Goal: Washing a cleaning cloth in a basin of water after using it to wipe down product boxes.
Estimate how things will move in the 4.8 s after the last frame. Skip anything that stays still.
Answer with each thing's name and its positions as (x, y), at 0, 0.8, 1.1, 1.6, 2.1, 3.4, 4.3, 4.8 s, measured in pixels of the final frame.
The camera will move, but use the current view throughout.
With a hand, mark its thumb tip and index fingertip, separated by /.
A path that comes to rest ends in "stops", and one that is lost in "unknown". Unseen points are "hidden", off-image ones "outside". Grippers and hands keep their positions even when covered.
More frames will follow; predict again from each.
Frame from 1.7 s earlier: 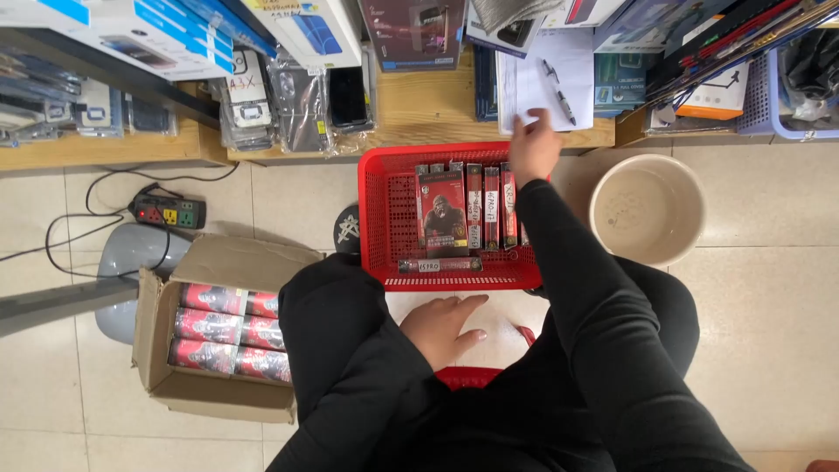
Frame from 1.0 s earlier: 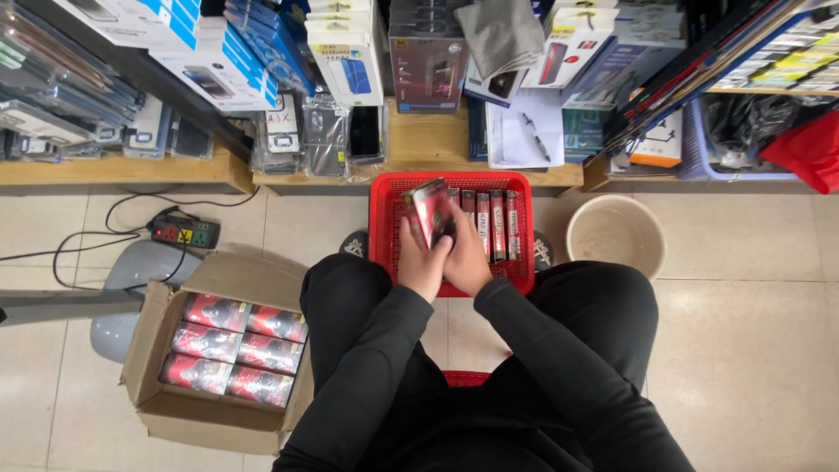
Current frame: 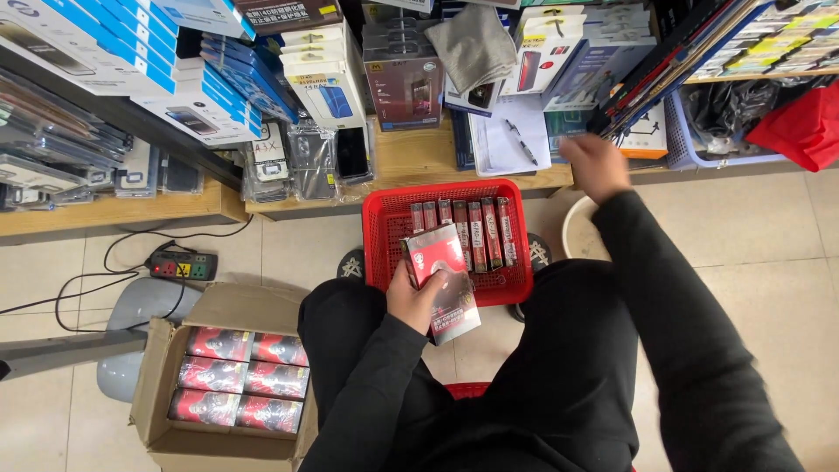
red and black product box: (443, 282) (430, 267) (446, 274) (445, 323) (425, 266) (373, 262) (461, 318) (461, 316)
grey cleaning cloth: (472, 49) (510, 233) (492, 292) (448, 364) (430, 392) (411, 386) (518, 336) (527, 325)
left hand: (442, 273)/(431, 261) (435, 259)/(419, 244) (445, 266)/(433, 243) (434, 277)/(447, 270) (380, 246)/(439, 241) (333, 259)/(377, 239) (469, 328)/(471, 267) (462, 324)/(471, 267)
right hand: (567, 148)/(573, 155) (543, 208)/(541, 194) (507, 263)/(506, 256) (429, 338)/(456, 260) (424, 394)/(391, 348) (413, 415)/(379, 366) (517, 304)/(477, 270) (516, 281)/(483, 260)

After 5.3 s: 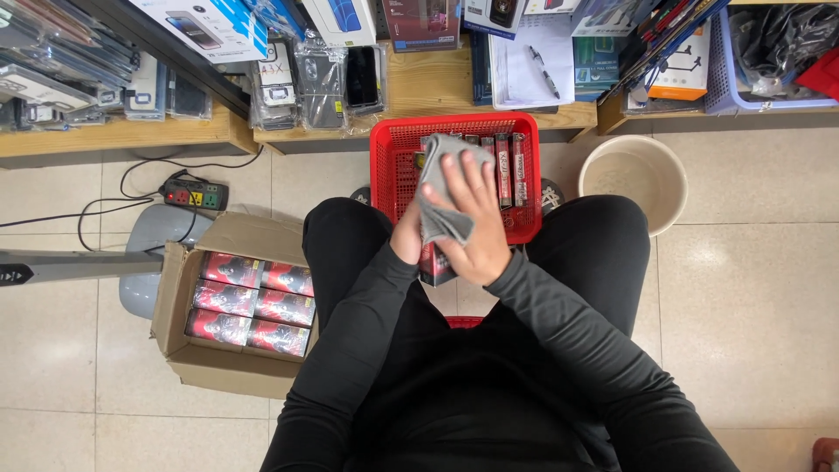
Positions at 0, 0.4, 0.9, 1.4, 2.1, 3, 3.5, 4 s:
red and black product box: (437, 249) (355, 161) (373, 176) (384, 181) (424, 159) (457, 241) (404, 188) (451, 247)
grey cleaning cloth: (448, 187) (413, 240) (448, 228) (456, 226) (507, 194) (486, 179) (428, 269) (465, 184)
left hand: (417, 180)/(443, 156) (313, 155)/(341, 132) (375, 211)/(337, 168) (390, 214)/(355, 170) (368, 163)/(374, 137) (449, 212)/(470, 181) (383, 163)/(395, 147) (440, 192)/(443, 162)
right hand: (441, 240)/(420, 186) (422, 267)/(388, 229) (468, 205)/(433, 189) (465, 204)/(432, 193) (459, 185)/(474, 151) (485, 194)/(483, 139) (436, 270)/(415, 243) (459, 207)/(446, 179)

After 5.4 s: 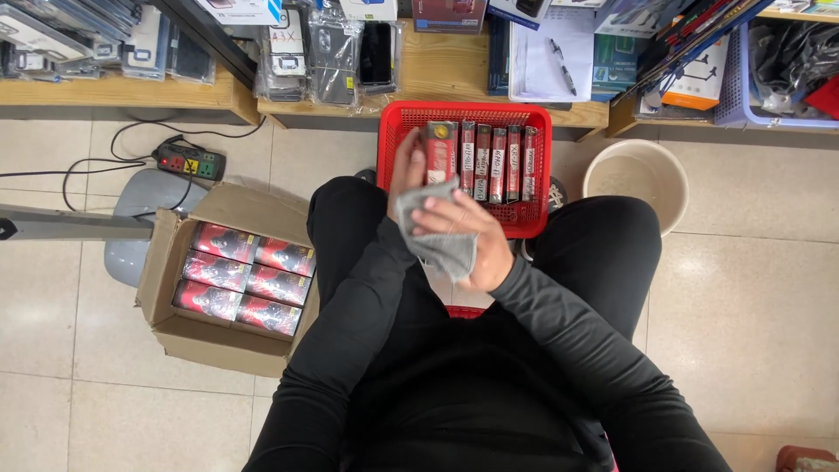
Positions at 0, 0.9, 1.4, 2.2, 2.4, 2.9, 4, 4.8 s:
red and black product box: (440, 170) (293, 257) (255, 342) (284, 257) stops
grey cleaning cloth: (437, 232) (471, 196) (424, 223) (403, 208) (429, 187) (654, 164) (479, 241) (479, 241)
left hand: (428, 157)/(423, 131) (239, 270)/(287, 212) (244, 345)/(248, 348) (291, 269)/(278, 264) (296, 272)/(278, 273) (353, 262)/(346, 227) (389, 189)/(376, 175) (407, 180)/(399, 174)
right hand: (430, 257)/(417, 234) (531, 162)/(522, 144) (494, 177)/(506, 175) (460, 182)/(481, 180) (497, 163)/(511, 168) (727, 175)/(708, 150) (649, 219)/(647, 222) (622, 236)/(625, 232)

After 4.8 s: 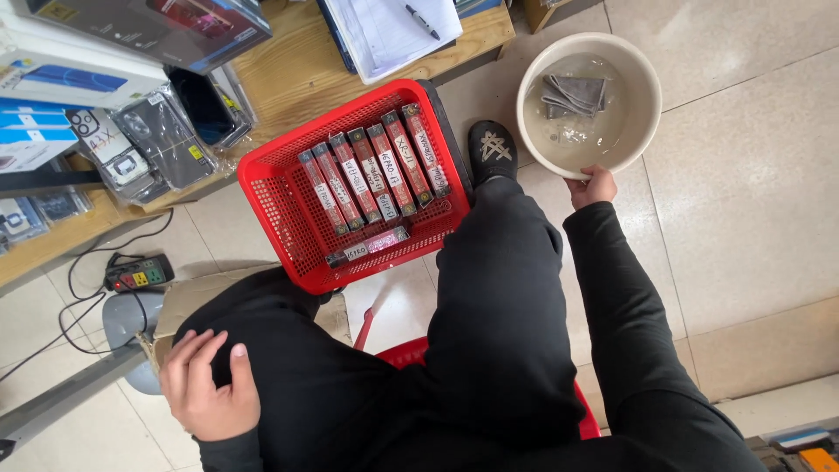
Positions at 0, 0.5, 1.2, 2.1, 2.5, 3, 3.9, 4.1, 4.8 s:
cream plastic basin: (589, 105) (660, 112) (445, 264) (366, 337) (372, 320) (385, 299) (370, 321) (372, 314) (373, 312)
left hand: (232, 344)/(224, 337) (187, 429)/(180, 416) outside (253, 338)/(239, 311) (255, 349)/(245, 321) (306, 413)/(291, 387) outside (362, 426)/(348, 409) (275, 290)/(244, 317)
right hand: (585, 177)/(589, 165) (683, 231)/(694, 208) (543, 429)/(548, 367) (408, 464)/(421, 415) (399, 392)/(407, 371) (356, 231)/(387, 260) (329, 278)/(363, 301) (351, 259)/(394, 293) outside

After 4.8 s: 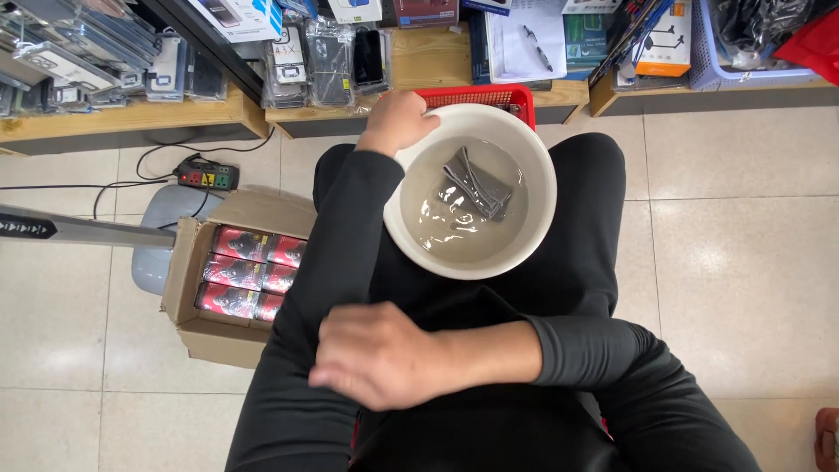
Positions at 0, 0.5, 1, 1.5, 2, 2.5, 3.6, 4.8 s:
grey cleaning cloth: (475, 186) (475, 186) (461, 180) (459, 193) (466, 189) (471, 188) (462, 188) (460, 191)
left hand: (436, 118)/(410, 125) (440, 117)/(413, 124) (429, 142)/(430, 126) (459, 189)/(452, 197) (447, 200)/(440, 198) (462, 175)/(455, 182) (459, 152)/(474, 165) (462, 152)/(473, 167)
right hand: (316, 373)/(334, 366) (401, 264)/(396, 268) (475, 193)/(479, 192) (465, 190)/(471, 188) (499, 174)/(497, 170) (487, 172)/(490, 180) (468, 156)/(461, 174) (469, 156)/(466, 172)

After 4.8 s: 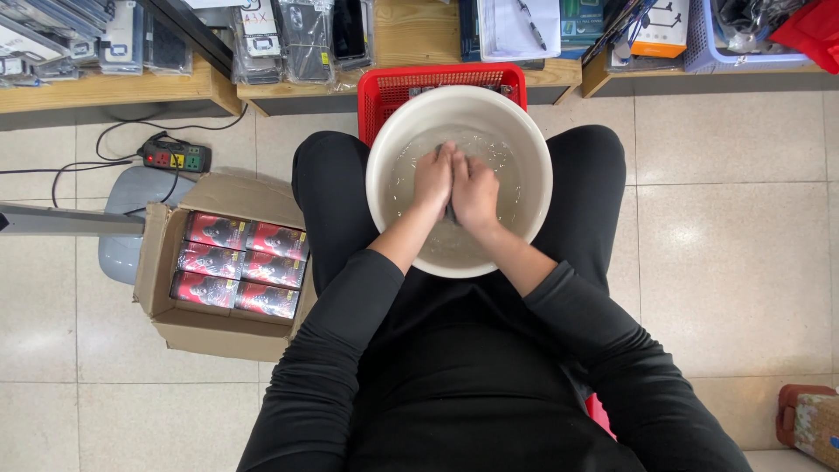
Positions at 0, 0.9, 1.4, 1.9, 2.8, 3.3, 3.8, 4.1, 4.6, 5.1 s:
left hand: (453, 146)/(463, 160) (458, 153)/(468, 169) (449, 144)/(455, 159) (435, 181)/(422, 176) (461, 155)/(480, 170) (460, 154)/(476, 171) (447, 175)/(429, 171) (463, 158)/(462, 165) (455, 146)/(465, 157) (458, 153)/(466, 170)
right hand: (459, 149)/(456, 164) (470, 144)/(462, 156) (459, 155)/(453, 177) (478, 169)/(489, 162) (453, 157)/(448, 172) (466, 144)/(457, 160) (474, 172)/(491, 163) (480, 142)/(476, 158) (461, 150)/(454, 161) (467, 140)/(460, 152)

